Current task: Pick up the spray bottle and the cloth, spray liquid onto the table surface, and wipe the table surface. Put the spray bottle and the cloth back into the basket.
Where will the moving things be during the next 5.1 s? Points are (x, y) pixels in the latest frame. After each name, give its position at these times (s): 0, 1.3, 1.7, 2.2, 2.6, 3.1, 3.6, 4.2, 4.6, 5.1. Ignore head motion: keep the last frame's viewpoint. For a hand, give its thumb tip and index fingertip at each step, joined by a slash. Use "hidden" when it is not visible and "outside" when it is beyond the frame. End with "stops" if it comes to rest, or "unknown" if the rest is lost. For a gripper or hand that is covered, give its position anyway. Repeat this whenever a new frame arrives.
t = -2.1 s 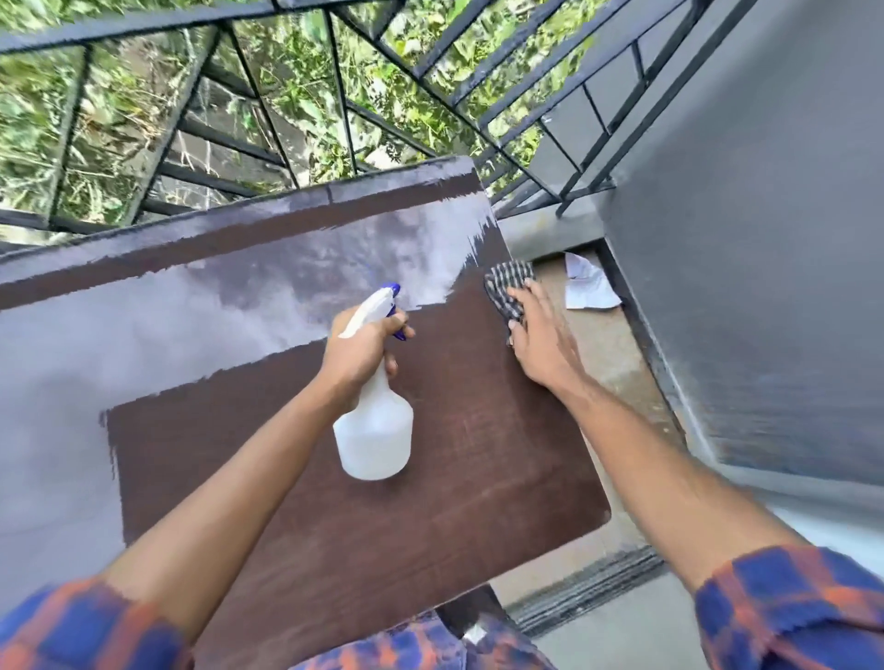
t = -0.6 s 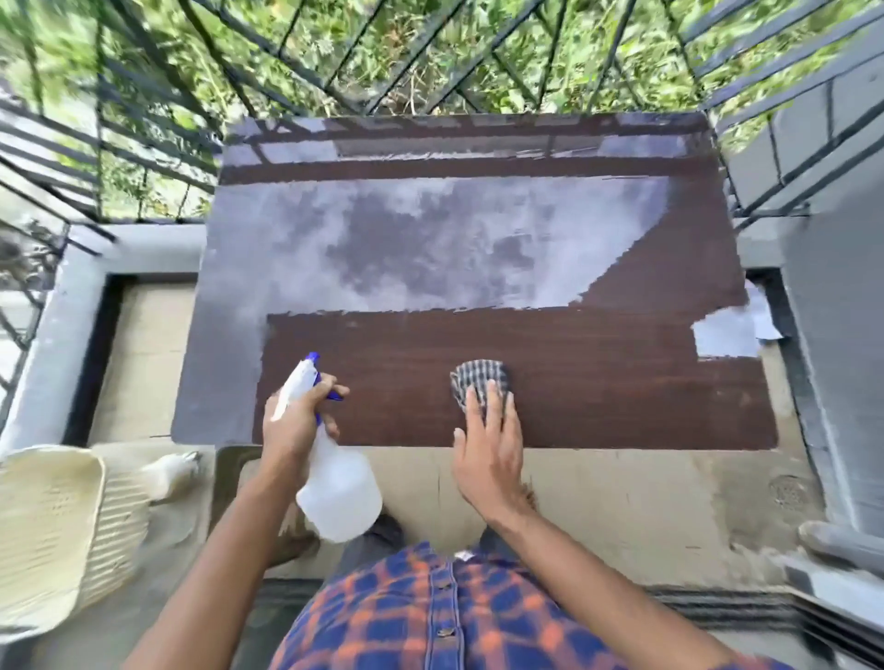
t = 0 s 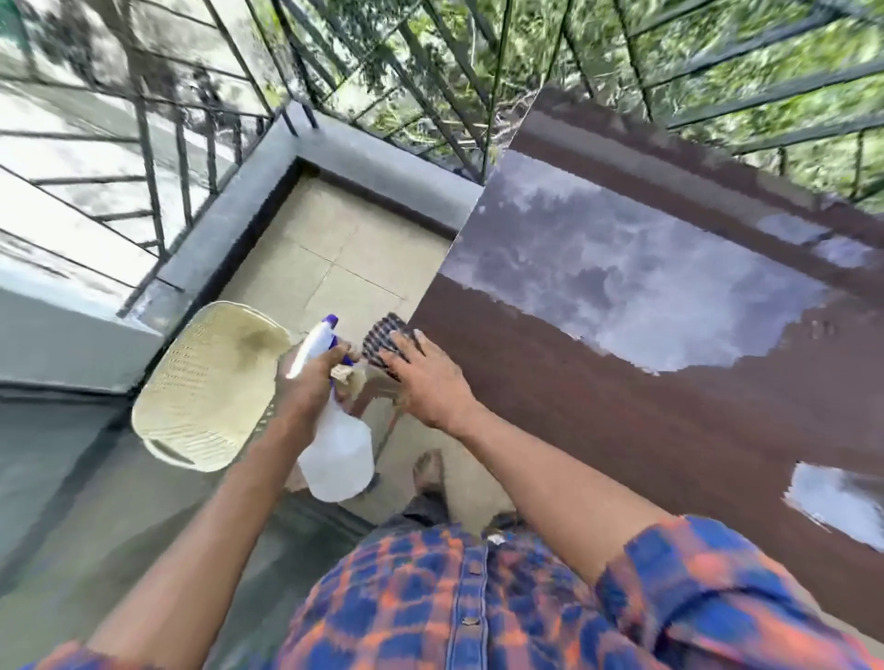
white spray bottle with blue nozzle: (331, 431) (427, 391) (394, 413) (433, 350) (460, 320) (434, 389) (381, 400) (185, 425) (175, 398) (211, 401)
dark checkered cloth: (388, 340) (489, 319) (410, 294) (505, 139) (586, 131) (496, 367) (529, 358) (300, 353) (238, 370) (246, 360)
left hand: (349, 344)/(352, 348) (431, 306)/(435, 310) (386, 325)/(373, 332) (422, 265)/(425, 271) (454, 242)/(459, 245) (443, 308)/(448, 307) (403, 320)/(404, 325) (151, 356)/(141, 357) (169, 370)/(138, 376) (219, 399)/(182, 391)
right hand: (409, 396)/(388, 354) (535, 350)/(507, 328) (446, 332)/(419, 312) (532, 165)/(508, 147) (599, 170)/(585, 142) (527, 385)/(509, 376) (534, 388)/(538, 373) (292, 363)/(297, 353) (219, 369)/(231, 367) (257, 381)/(255, 379)

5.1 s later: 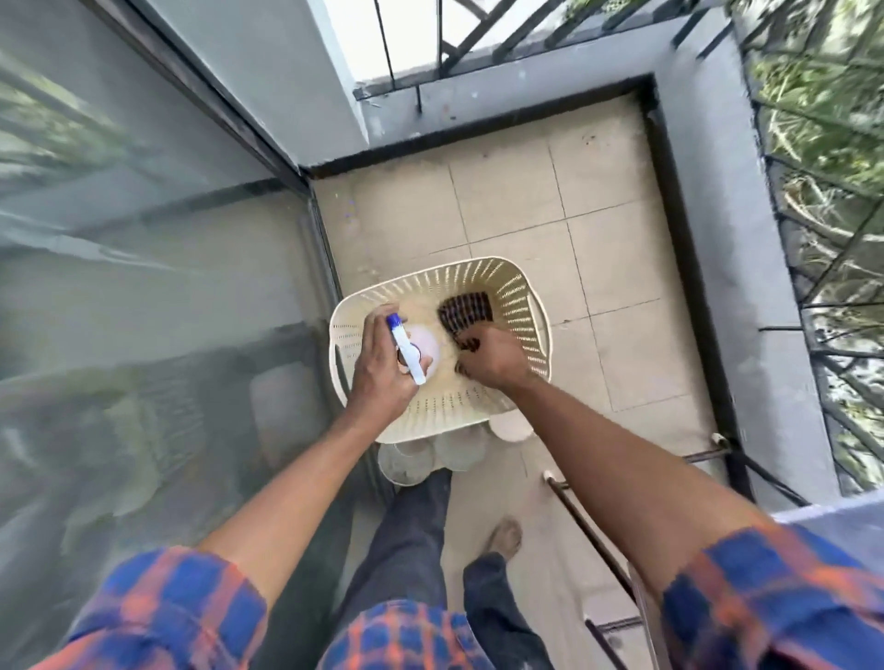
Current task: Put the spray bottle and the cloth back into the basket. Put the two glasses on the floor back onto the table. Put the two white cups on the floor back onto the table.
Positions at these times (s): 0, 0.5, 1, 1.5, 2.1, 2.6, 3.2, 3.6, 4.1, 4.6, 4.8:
dark checkered cloth: (466, 318) (473, 335) stops
clear drinking glass: (405, 460) (405, 460) (405, 460) (413, 447) (379, 521) (791, 641) outside outside outside stops
clear drinking glass: (460, 448) (460, 448) (460, 448) (456, 442) (477, 537) outside outside outside outside stops
left hand: (425, 361)/(399, 317) (380, 410)/(355, 383) (431, 495)/(373, 444) (439, 468)/(384, 438) (417, 547)/(361, 500) outside/(839, 638) outside outside outside (490, 564)/(499, 559) (468, 561)/(466, 542)
right hand: (464, 362)/(459, 348) (498, 379)/(495, 371) (458, 486)/(481, 428) (436, 474)/(475, 429) (465, 601)/(504, 510) outside outside outside outside (716, 614)/(701, 582) (610, 559)/(605, 526)

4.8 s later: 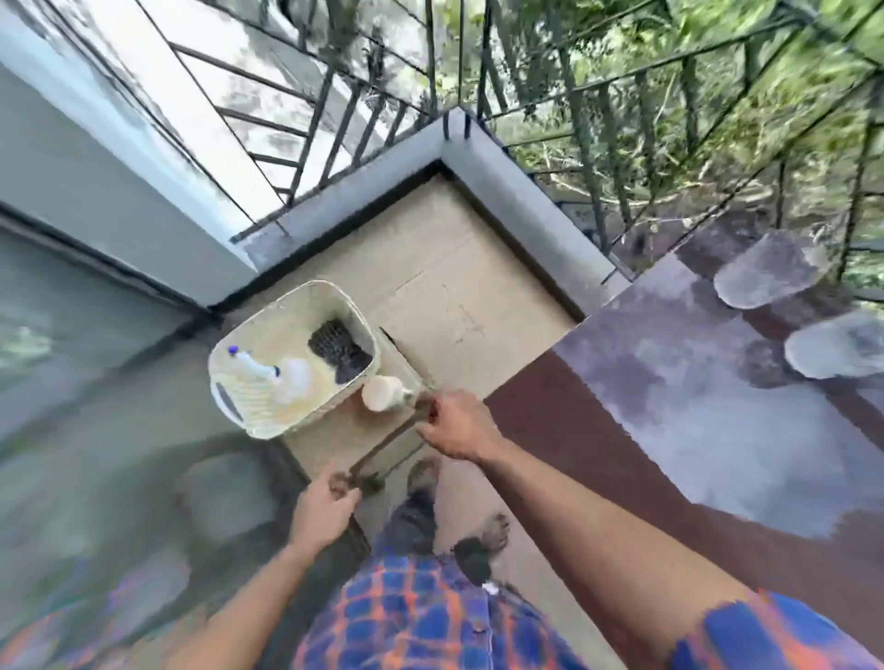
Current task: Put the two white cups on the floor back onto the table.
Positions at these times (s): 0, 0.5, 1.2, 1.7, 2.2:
white cup: (384, 394) (383, 396) (428, 364) (434, 353) (617, 409)
white cup: hidden hidden (384, 397) (380, 394) (481, 359)
left hand: (357, 502)/(350, 488) (355, 443)/(339, 431) (404, 421)/(367, 399) (401, 395)/(375, 382) (499, 369)/(484, 347)
right hand: (418, 427)/(419, 413) (359, 425)/(378, 374) (407, 385)/(422, 343) (410, 371)/(434, 332) (593, 412)/(630, 391)

